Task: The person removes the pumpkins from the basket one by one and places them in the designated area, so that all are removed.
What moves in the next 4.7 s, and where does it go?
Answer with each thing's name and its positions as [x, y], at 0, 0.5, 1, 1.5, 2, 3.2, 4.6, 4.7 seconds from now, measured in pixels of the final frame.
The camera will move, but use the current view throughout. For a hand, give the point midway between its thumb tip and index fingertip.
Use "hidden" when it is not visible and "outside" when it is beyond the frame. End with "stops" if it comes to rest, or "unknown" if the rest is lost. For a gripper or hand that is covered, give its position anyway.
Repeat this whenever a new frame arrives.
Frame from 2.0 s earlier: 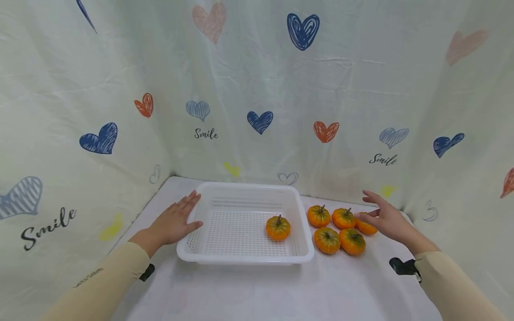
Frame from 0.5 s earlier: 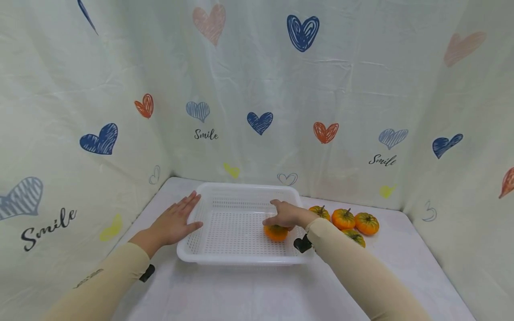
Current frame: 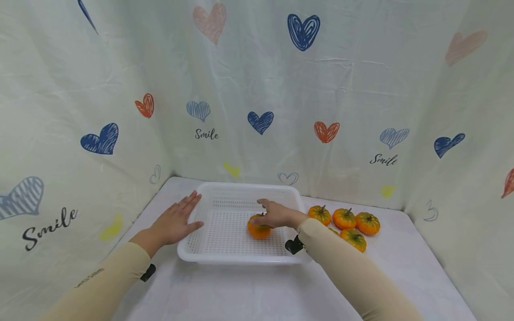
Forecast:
small orange pumpkin: [259, 226] [254, 226] [255, 225] [254, 225] hidden [261, 211] [277, 205] [279, 205]
right hand: [252, 213] [251, 217] [250, 223] [249, 226] unknown

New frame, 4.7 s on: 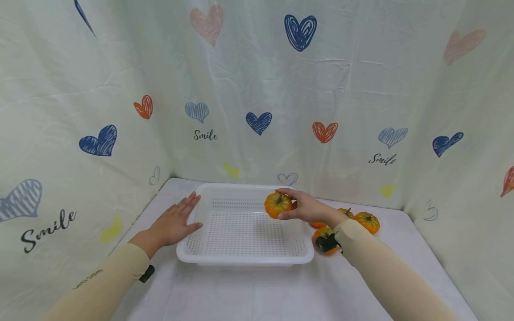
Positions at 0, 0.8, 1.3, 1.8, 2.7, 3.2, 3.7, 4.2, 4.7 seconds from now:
small orange pumpkin: [278, 205] [306, 205] [324, 211] [342, 218] [365, 227] [372, 229] [379, 235] [380, 242] [379, 244]
right hand: [275, 205] [303, 206] [323, 210] [340, 217] [365, 228] [373, 229] [380, 234] [380, 241] [378, 244]

